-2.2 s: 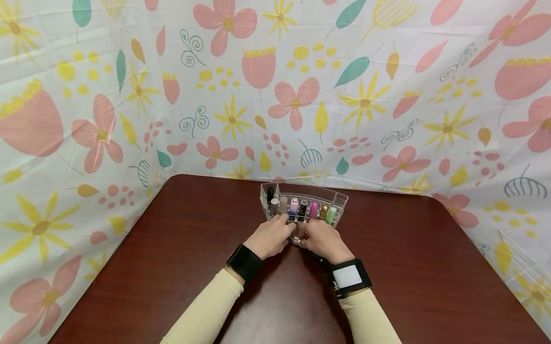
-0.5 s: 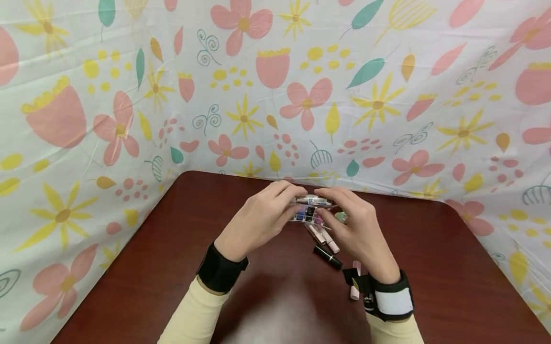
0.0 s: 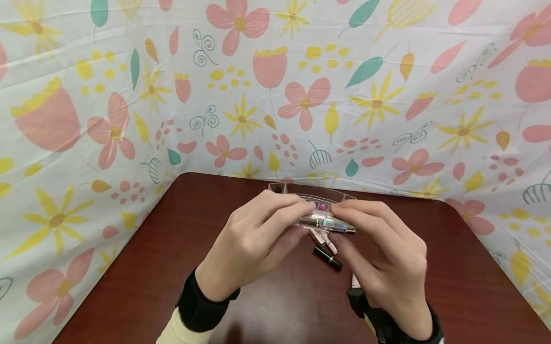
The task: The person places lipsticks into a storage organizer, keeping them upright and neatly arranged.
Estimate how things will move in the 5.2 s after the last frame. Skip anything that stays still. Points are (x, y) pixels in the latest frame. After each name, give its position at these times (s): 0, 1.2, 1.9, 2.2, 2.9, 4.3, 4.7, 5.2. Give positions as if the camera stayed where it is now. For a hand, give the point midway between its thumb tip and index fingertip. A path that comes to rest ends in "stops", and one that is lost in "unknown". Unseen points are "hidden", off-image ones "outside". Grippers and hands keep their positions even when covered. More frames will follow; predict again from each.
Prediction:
silver lipstick with clear cap: (324, 223) (327, 245) (332, 211) (332, 213) (323, 202) (331, 196) (316, 195) (301, 193)
left hand: (318, 216) (328, 245) (330, 213) (328, 209) (321, 201) (327, 201) (329, 200) (308, 197)
right hand: (342, 223) (342, 250) (350, 207) (347, 218) (356, 209) (357, 195) (342, 182) (314, 181)

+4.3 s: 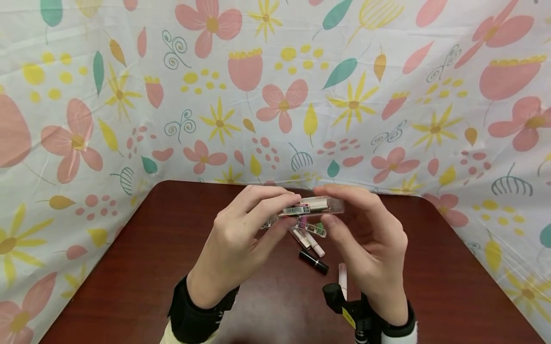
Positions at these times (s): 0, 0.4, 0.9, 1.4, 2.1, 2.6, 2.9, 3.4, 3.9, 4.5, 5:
silver lipstick with clear cap: (310, 205) (296, 204) (282, 198) (277, 191) (271, 195) stops
left hand: (306, 210) (309, 207) (290, 202) (273, 205) (275, 210) (273, 210) (274, 210) (274, 209) (276, 204) (349, 286) (352, 304)
right hand: (336, 203) (322, 188) (295, 186) (284, 183) (277, 192) (276, 194) (276, 193) (294, 185) (317, 198) (345, 260) (349, 269)

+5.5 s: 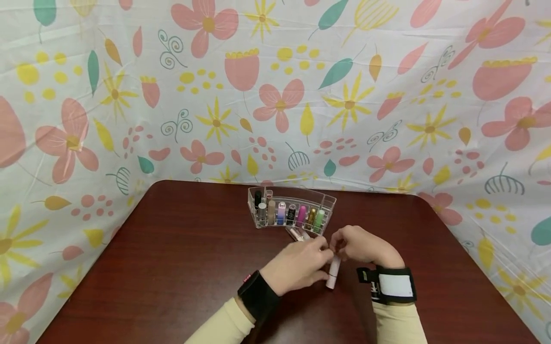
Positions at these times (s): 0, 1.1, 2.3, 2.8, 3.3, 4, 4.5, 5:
pink gradient lipstick tube: (334, 269) (302, 212) (291, 209) (290, 209) (296, 208) (302, 206) (296, 208) (296, 211)
left hand: (335, 271) (307, 217) (292, 209) (298, 214) (304, 214) (312, 222) (309, 223) (314, 219)
right hand: (344, 255) (330, 216) (315, 214) (316, 212) (322, 204) (333, 190) (319, 190) (315, 194)

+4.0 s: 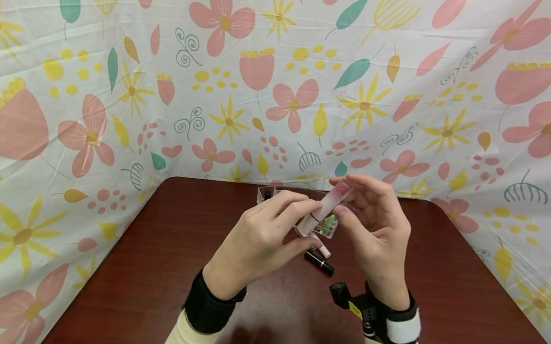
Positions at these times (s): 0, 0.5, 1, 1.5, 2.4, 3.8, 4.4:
pink gradient lipstick tube: (324, 208) (317, 210) (316, 213) (316, 213) (315, 209) (320, 198) (309, 196)
left hand: (328, 224) (325, 226) (330, 221) (326, 217) (326, 209) (299, 208) (295, 223)
right hand: (351, 192) (337, 192) (332, 196) (331, 196) (333, 190) (327, 185) (319, 181)

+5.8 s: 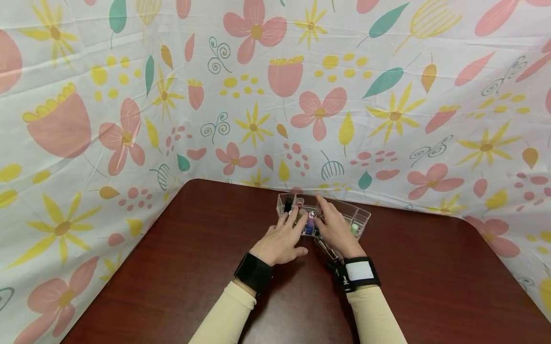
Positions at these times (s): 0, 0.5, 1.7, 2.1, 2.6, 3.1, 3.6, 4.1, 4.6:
right hand: (323, 206) (323, 206) (351, 204) (358, 216) (348, 243) (340, 251) (340, 257) stops

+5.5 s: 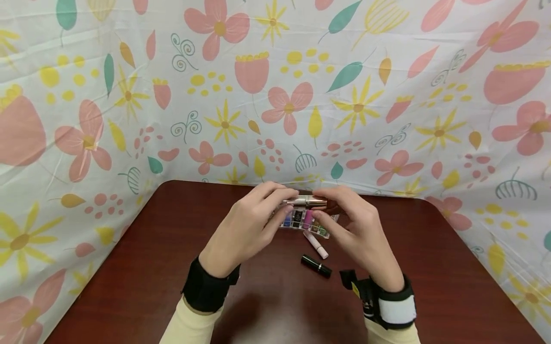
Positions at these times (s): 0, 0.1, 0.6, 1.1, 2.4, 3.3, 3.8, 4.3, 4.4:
silver lipstick with clear cap: (305, 203) (311, 204) (326, 231) (330, 236) (321, 226) (303, 205) (300, 202) (294, 199) (294, 197)
left hand: (304, 205) (307, 205) (320, 227) (323, 236) (314, 222) (313, 204) (304, 202) (294, 199) (289, 203)
right hand: (320, 207) (322, 207) (342, 229) (349, 237) (344, 230) (312, 198) (303, 197) (303, 191) (304, 188)

